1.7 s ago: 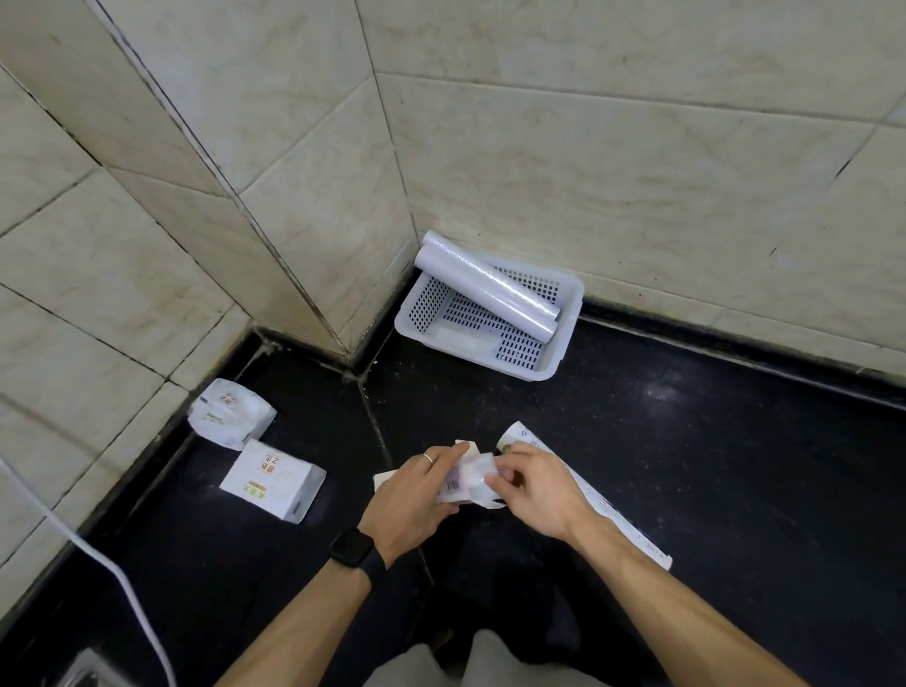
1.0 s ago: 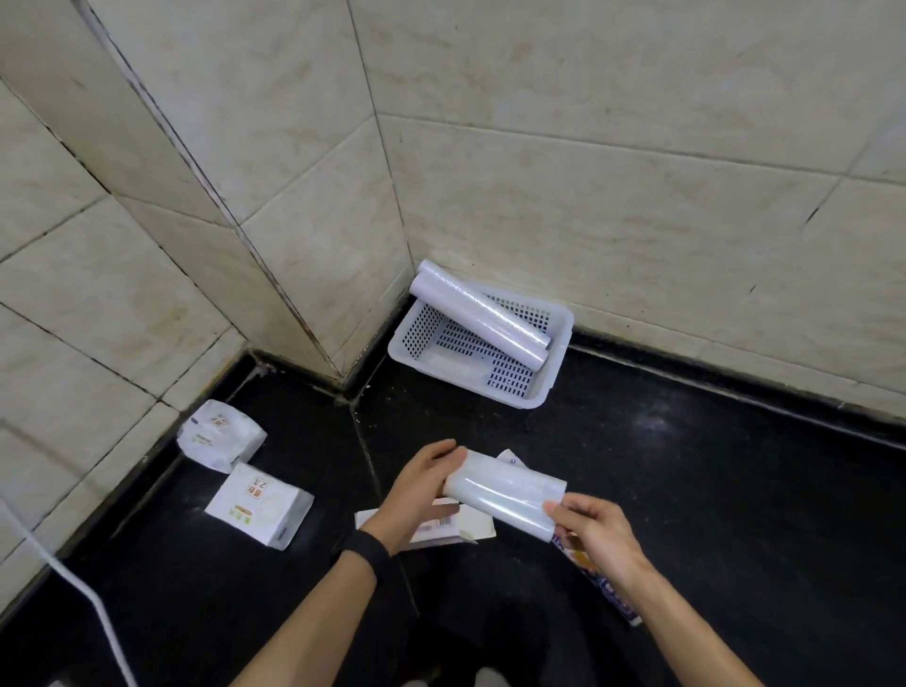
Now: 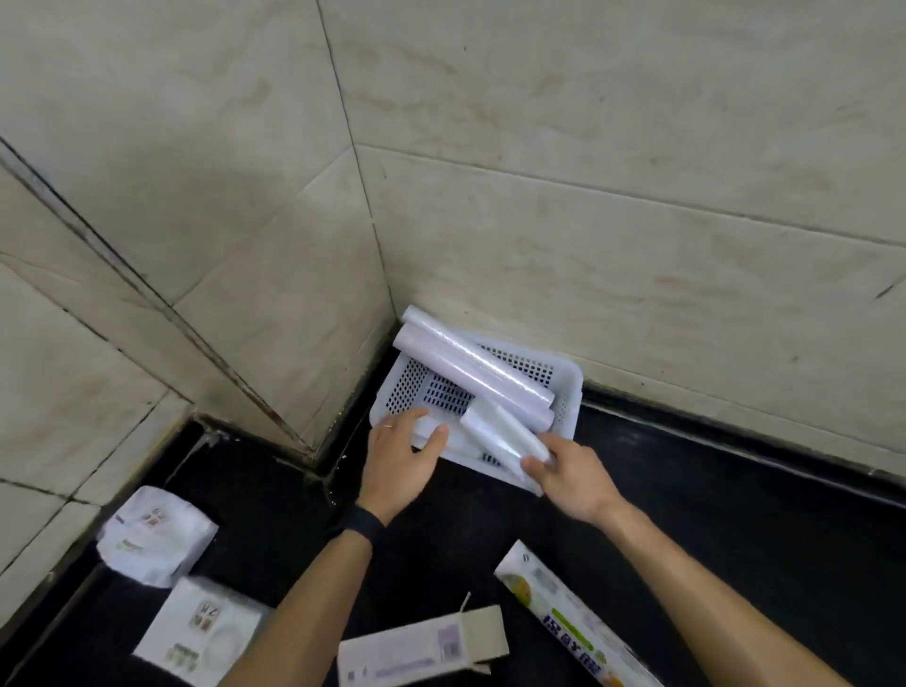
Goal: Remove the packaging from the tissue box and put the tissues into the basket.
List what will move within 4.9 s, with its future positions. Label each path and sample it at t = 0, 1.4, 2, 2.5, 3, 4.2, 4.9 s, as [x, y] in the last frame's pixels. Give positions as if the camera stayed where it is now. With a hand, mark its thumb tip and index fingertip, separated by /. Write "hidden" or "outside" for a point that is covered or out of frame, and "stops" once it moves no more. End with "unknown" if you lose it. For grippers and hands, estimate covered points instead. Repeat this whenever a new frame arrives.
small clear-wrapped white tissue pack: [504, 439] [493, 449] stops
thick roll of cling film: [471, 378] [459, 375] [463, 366] [523, 319] [494, 319] [483, 357] [483, 357]
thin roll of cling film: [480, 356] [480, 356] [480, 356] [469, 355] [465, 377] stops
left hand: [443, 425]/[431, 407] [419, 432]/[389, 401] [418, 427]/[394, 401] [478, 340]/[438, 334] [462, 361]/[448, 357] [461, 368]/[456, 388] [435, 424]/[441, 417]
right hand: [525, 456]/[529, 459] [503, 405]/[515, 384] [502, 409]/[512, 380] [540, 385]/[558, 357] [531, 380]/[540, 349] [552, 414]/[577, 418] [516, 447]/[521, 430]

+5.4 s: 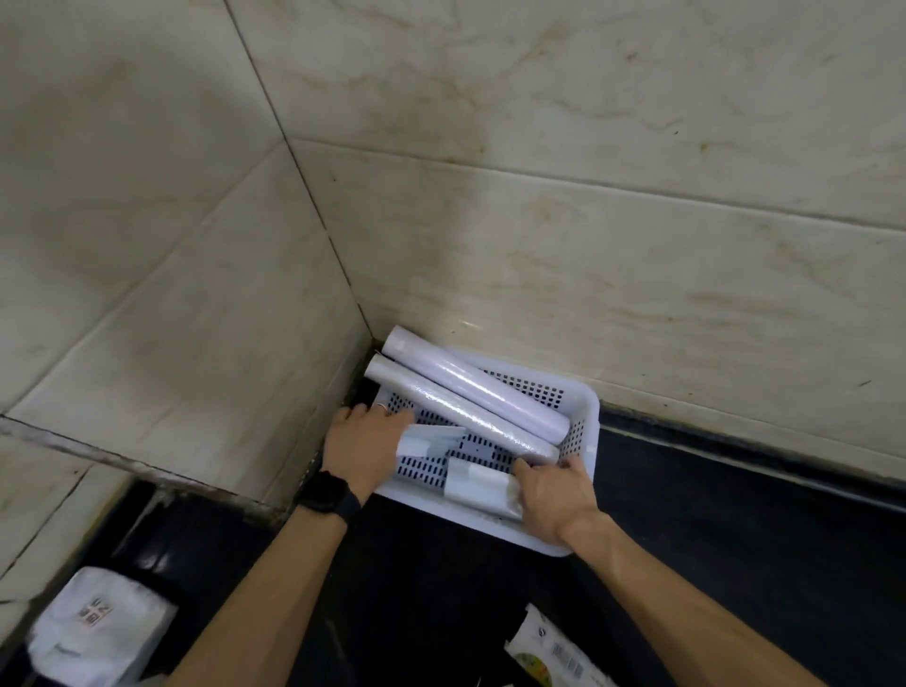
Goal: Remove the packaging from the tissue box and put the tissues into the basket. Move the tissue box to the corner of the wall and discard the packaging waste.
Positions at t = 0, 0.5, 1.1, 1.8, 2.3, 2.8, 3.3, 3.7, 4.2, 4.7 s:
small clear-wrapped white tissue pack: [486, 489] [431, 469] [428, 467] hidden hidden hidden hidden hidden hidden hidden
small clear-wrapped white tissue pack: [425, 442] [366, 436] [382, 433] [445, 468] [455, 472] [455, 478] [457, 478] [437, 462] stops
left hand: [392, 436]/[408, 419] [330, 457]/[338, 439] [345, 445]/[355, 427] [415, 446]/[416, 454] [439, 470]/[455, 434] [443, 459]/[456, 446] [447, 453]/[449, 449] [428, 520]/[424, 480] outside outside
right hand: [524, 495]/[520, 474] [459, 473]/[453, 454] [451, 476]/[454, 452] [546, 501]/[555, 462] [554, 514]/[551, 480] [531, 514]/[538, 490] [530, 510]/[544, 464] [530, 524]/[541, 472] outside outside

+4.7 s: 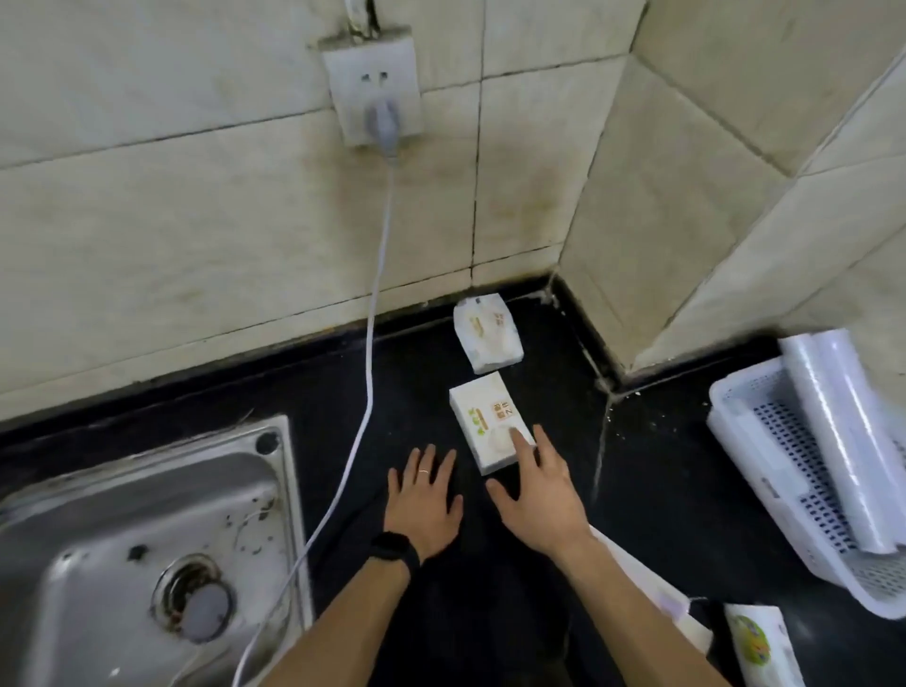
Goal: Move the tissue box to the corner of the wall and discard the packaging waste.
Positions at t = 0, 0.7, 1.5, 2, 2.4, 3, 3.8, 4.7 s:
white and lilac cardboard box: [644, 585] [644, 585] [644, 585] [644, 585] [644, 585] [644, 585] [644, 585] [669, 632]
rectangular printed tissue pack: [491, 421] [547, 401] [538, 304] [547, 302] [561, 333] stops
crumpled printed tissue pack: [487, 331] [487, 331] [475, 328] [485, 307] [550, 284] [559, 287] [557, 295] [557, 295]
long printed cling film wrapper: [763, 647] [763, 647] [763, 647] [763, 647] [763, 647] [763, 647] [763, 647] outside
left hand: [460, 494]/[449, 448] [461, 463]/[452, 442] [474, 353]/[461, 356] [486, 334]/[473, 335] [556, 309]/[542, 306] [569, 320]/[554, 318] [585, 439]/[591, 423] [670, 666]/[688, 615]
right hand: [491, 478]/[519, 425] [537, 429]/[573, 393] [529, 336]/[560, 310] [534, 334]/[569, 308] [575, 435]/[595, 402] [575, 437]/[593, 410] [689, 518]/[707, 478] outside

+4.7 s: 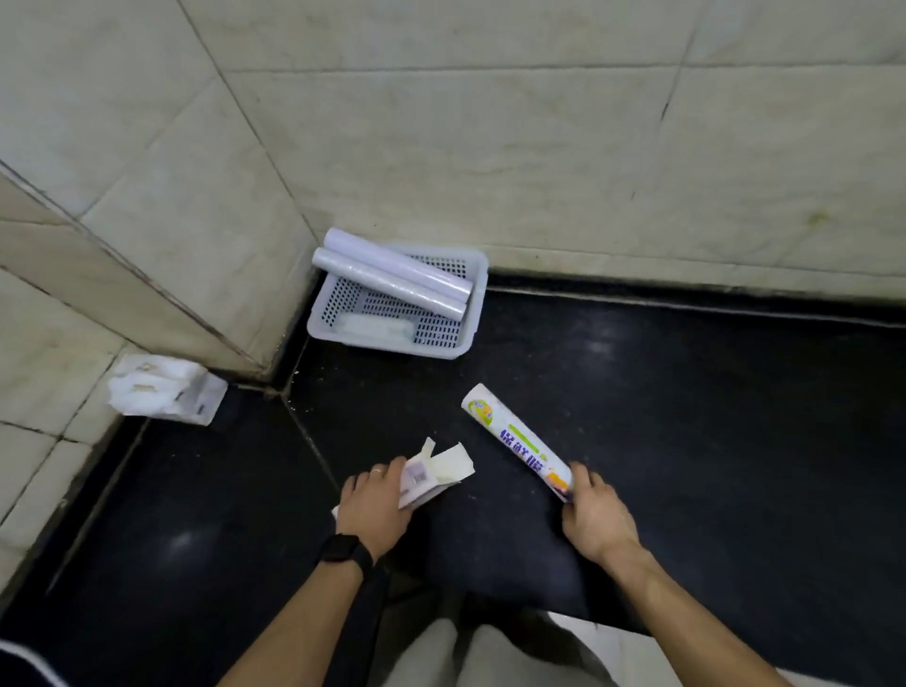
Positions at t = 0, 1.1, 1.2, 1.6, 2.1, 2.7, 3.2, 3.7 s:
white and lilac cardboard box: [413, 480] outside outside outside hidden outside outside outside
long printed cling film wrapper: [520, 442] outside outside outside hidden outside outside outside
left hand: [414, 501]/[402, 463] outside outside outside unknown
right hand: [570, 505]/[574, 465] outside outside unknown

